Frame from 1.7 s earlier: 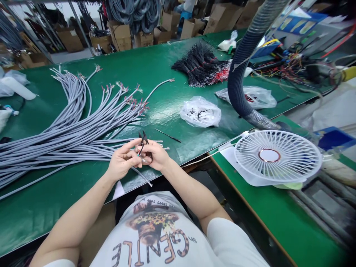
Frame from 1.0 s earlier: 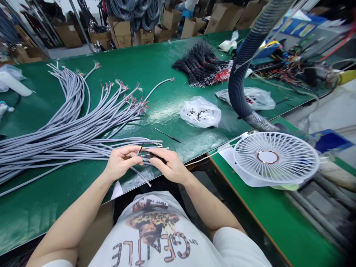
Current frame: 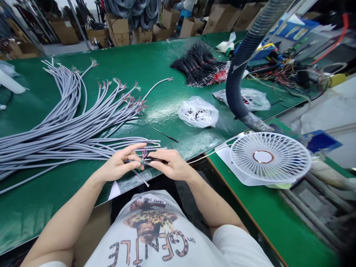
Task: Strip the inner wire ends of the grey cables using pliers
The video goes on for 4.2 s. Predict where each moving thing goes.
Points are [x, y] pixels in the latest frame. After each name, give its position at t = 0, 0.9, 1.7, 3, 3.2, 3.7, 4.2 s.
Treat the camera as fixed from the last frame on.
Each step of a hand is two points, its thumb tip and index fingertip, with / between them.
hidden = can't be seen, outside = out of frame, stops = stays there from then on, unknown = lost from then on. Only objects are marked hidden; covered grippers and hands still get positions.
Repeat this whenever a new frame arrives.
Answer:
small black snips: [157, 160] [146, 169] [151, 170] [148, 163] [171, 140] [176, 151] [168, 152]
grey multi-core cable: [133, 160] [129, 161] [135, 163] [135, 157] [143, 153] [149, 158] [145, 154]
left hand: [138, 164]/[145, 144] [137, 164]/[140, 165] [142, 164]/[141, 167] [139, 156]/[140, 157] [142, 156]/[145, 153] [151, 160]/[153, 157] [146, 156]/[148, 156]
right hand: [150, 164]/[143, 159] [138, 173]/[139, 169] [143, 175]/[142, 173] [141, 163]/[142, 164] [166, 137]/[167, 142] [167, 150]/[170, 157] [153, 153]/[151, 149]

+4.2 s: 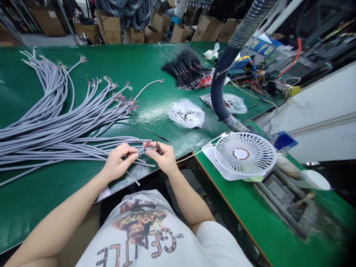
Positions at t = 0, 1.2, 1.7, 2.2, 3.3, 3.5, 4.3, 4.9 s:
small black snips: [159, 149] [174, 131] [162, 129] [169, 129] stops
thin metal pick with black handle: [157, 135] [157, 135] [157, 135] [150, 133] [158, 125] [158, 130] [145, 135] [144, 135]
grey multi-core cable: [136, 153] hidden hidden hidden [123, 121] [137, 136] stops
left hand: [137, 155]/[139, 155] [144, 114]/[143, 111] unknown
right hand: [144, 152]/[142, 147] [168, 131]/[167, 127] [160, 134]/[160, 132] [155, 133]/[155, 135] [160, 127]/[155, 127] [161, 133]/[155, 131] [150, 142]/[143, 134] [150, 141]/[143, 134]

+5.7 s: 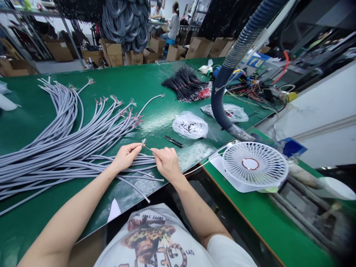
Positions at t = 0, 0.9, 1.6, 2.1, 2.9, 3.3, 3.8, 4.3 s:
thin metal pick with black handle: [151, 150] [150, 149] [142, 165] [147, 147] stops
right hand: [154, 153]/[151, 151] [153, 152]/[149, 150] [144, 165]/[138, 163] [149, 152]/[145, 148] stops

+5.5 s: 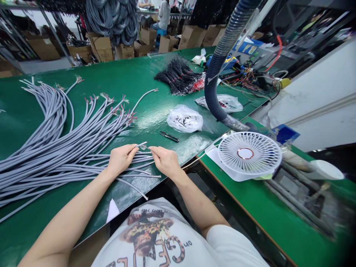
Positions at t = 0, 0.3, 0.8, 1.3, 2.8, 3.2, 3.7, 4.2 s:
thin metal pick with black handle: [149, 148] [148, 148] [148, 148] [142, 147] [136, 142] [133, 142] [139, 144] [138, 143]
grey multi-core cable: [138, 146] [139, 146] [138, 146] [138, 147] [126, 138] stops
left hand: [137, 149]/[139, 147] [137, 149]/[139, 147] [137, 149]/[137, 147] [137, 150]/[137, 149] [123, 139]/[126, 147] [127, 141]/[128, 149] [124, 140]/[126, 147] [125, 140]/[127, 148]
right hand: [152, 152]/[147, 149] [151, 151]/[147, 149] [152, 151]/[147, 149] [144, 151]/[141, 153] [139, 145]/[133, 142] [135, 146]/[128, 145] [142, 147]/[136, 147] [140, 146]/[134, 145]

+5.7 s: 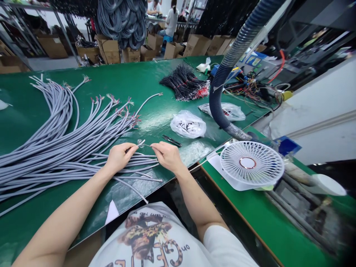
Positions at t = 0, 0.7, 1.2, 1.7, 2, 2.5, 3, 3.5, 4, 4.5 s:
thin metal pick with black handle: [151, 146] [147, 147] [148, 147] [143, 148] [145, 159] [149, 148] [147, 147] [148, 143] [148, 147] [148, 148]
left hand: [137, 148]/[138, 150] [137, 149]/[138, 150] [137, 157]/[144, 144] [135, 152]/[141, 150] [136, 146]/[139, 146] [137, 148]/[139, 148] [137, 149]/[140, 150] stops
right hand: [154, 148]/[150, 147] [151, 149]/[148, 149] [150, 147]/[147, 146] [147, 150]/[144, 150] [146, 160]/[144, 163] [151, 149]/[148, 149] [147, 149]/[146, 149] [150, 144]/[148, 145] [151, 149]/[147, 148] [151, 150]/[148, 149]

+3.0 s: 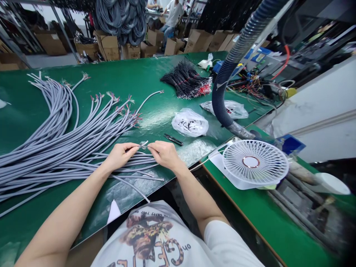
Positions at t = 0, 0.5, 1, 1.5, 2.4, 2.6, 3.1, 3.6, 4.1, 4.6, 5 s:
thin metal pick with black handle: [148, 146] [149, 141] [149, 146] [149, 147] [150, 147] [149, 148] [147, 149] [148, 148] [148, 139] [150, 136] [150, 142]
right hand: [149, 148]/[147, 148] [151, 143]/[149, 144] [153, 149]/[149, 147] [152, 149]/[149, 148] [152, 148]/[148, 148] [151, 148]/[147, 149] [150, 150]/[147, 151] [152, 150]/[148, 151] [149, 147]/[143, 144] [147, 139]/[144, 140] [144, 147]/[144, 144]

